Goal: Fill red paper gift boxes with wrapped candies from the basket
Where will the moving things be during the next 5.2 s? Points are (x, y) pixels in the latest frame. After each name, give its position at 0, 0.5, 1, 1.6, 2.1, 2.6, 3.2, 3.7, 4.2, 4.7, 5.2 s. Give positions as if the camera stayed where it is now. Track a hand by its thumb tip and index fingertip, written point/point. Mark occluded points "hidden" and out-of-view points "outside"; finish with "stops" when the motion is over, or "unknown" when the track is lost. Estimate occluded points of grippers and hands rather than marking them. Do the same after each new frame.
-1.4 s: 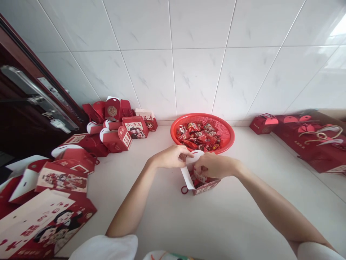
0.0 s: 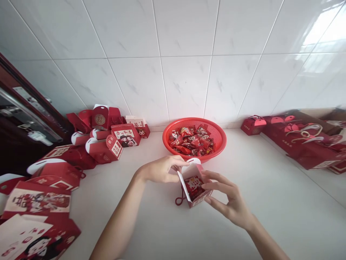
red paper gift box with cord handles: (195, 186) (196, 186) (198, 190) (202, 189) (202, 189) (203, 190) (204, 192) (212, 184) (212, 181) (222, 182) (270, 148)
left hand: (180, 179)/(193, 168) (191, 179)/(199, 158) (193, 179)/(193, 178) (200, 184)/(197, 180) (199, 184)/(197, 176) (200, 185)/(200, 176) (203, 184)/(206, 177) (202, 172)/(208, 154) (207, 170)/(207, 151) (214, 175)/(214, 165) (227, 221)/(233, 216)
right hand: (205, 197)/(201, 188) (203, 188)/(203, 189) (202, 186)/(204, 178) (206, 178)/(206, 166) (212, 174)/(215, 186) (222, 173)/(224, 178) (208, 181)/(205, 175) (205, 164)/(215, 173) (205, 160)/(209, 166) (217, 159)/(218, 166) (270, 128)/(270, 129)

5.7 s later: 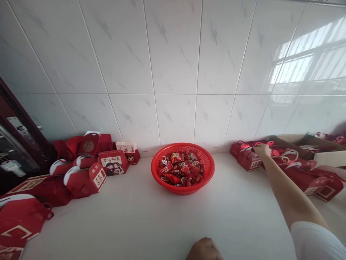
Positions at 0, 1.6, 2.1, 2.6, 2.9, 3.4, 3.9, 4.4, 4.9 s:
red paper gift box with cord handles: (87, 180) (87, 180) (87, 180) (89, 182) (109, 193) (185, 228) (194, 223) (193, 225) (187, 235)
left hand: outside outside (132, 187)/(137, 186) (95, 176)/(95, 177) (111, 186)/(106, 193) (177, 229)/(170, 243) (196, 248)/(190, 249) (187, 247)/(188, 212) outside/(179, 212)

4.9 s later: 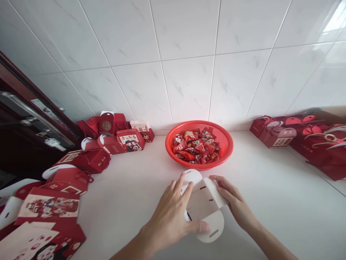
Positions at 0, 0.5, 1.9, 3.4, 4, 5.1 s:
red paper gift box with cord handles: (203, 204) (204, 195) (196, 200) stops
left hand: (210, 232)/(194, 184) (211, 217)/(198, 178) (194, 166)/(194, 157) (198, 130)/(196, 137) (200, 130)/(196, 139) (201, 148)/(201, 149)
right hand: (217, 185)/(210, 179) (222, 180)/(215, 172) (204, 143)/(204, 142) (201, 137)/(209, 143) (201, 143)/(206, 143) (209, 135)/(209, 133)

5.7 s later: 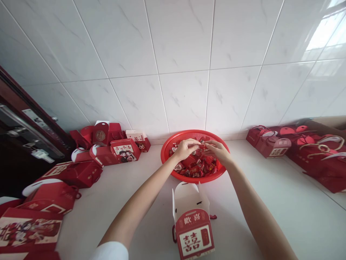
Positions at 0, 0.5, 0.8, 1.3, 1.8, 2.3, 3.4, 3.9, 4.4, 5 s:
handful of red wrapped candies: (203, 145) (204, 145) (211, 145) (209, 145) (207, 146) (206, 147) (212, 142) stops
left hand: (198, 146)/(202, 146) (201, 151)/(202, 142) (190, 151)/(194, 148) (194, 158)/(194, 154) (201, 139)/(191, 145) (202, 137)/(193, 145) (198, 166)/(201, 163) (191, 150)/(197, 148) (201, 169)/(207, 168) (208, 171)/(207, 167)
right hand: (203, 142)/(203, 144) (203, 146)/(204, 139) (208, 143)/(209, 141) (208, 145)/(210, 142) (205, 143)/(205, 143) (204, 143)/(203, 144) (212, 137)/(211, 138) (213, 136)/(212, 137) stops

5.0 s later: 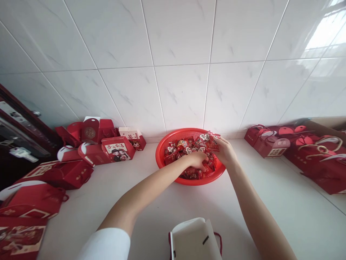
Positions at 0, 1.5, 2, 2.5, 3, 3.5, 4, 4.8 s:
handful of red wrapped candies: (210, 142) (214, 140) (213, 140) (212, 139) (212, 140) (212, 150) (213, 200) (199, 182)
dark wrapped candy: hidden hidden hidden hidden hidden (186, 179) outside hidden
left hand: (206, 172)/(204, 168) (187, 164)/(189, 166) (183, 169)/(193, 163) (188, 180)/(186, 173) unknown
right hand: (212, 136)/(213, 139) (216, 134)/(216, 134) (216, 134)/(215, 135) (215, 135)/(215, 134) (214, 135)/(214, 135) (218, 150)/(214, 146) (222, 241)/(212, 224) (198, 197)/(195, 192)

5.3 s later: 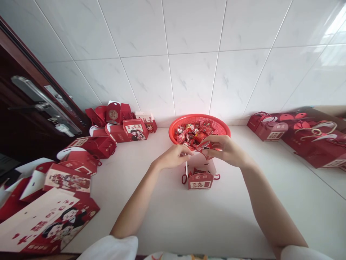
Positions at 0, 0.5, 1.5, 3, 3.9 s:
red paper gift box with cord handles: (200, 173) (200, 173) (204, 177) (202, 180) (202, 175)
handful of red wrapped candies: (207, 148) (200, 170) hidden hidden hidden
left hand: (191, 157)/(195, 158) (187, 157)/(196, 156) (209, 164)/(204, 160) (207, 168)/(200, 169) (203, 171)/(202, 161)
right hand: (201, 152)/(197, 150) (206, 150)/(202, 149) (214, 178)/(217, 182) (210, 174)/(212, 171) (215, 166)/(213, 174)

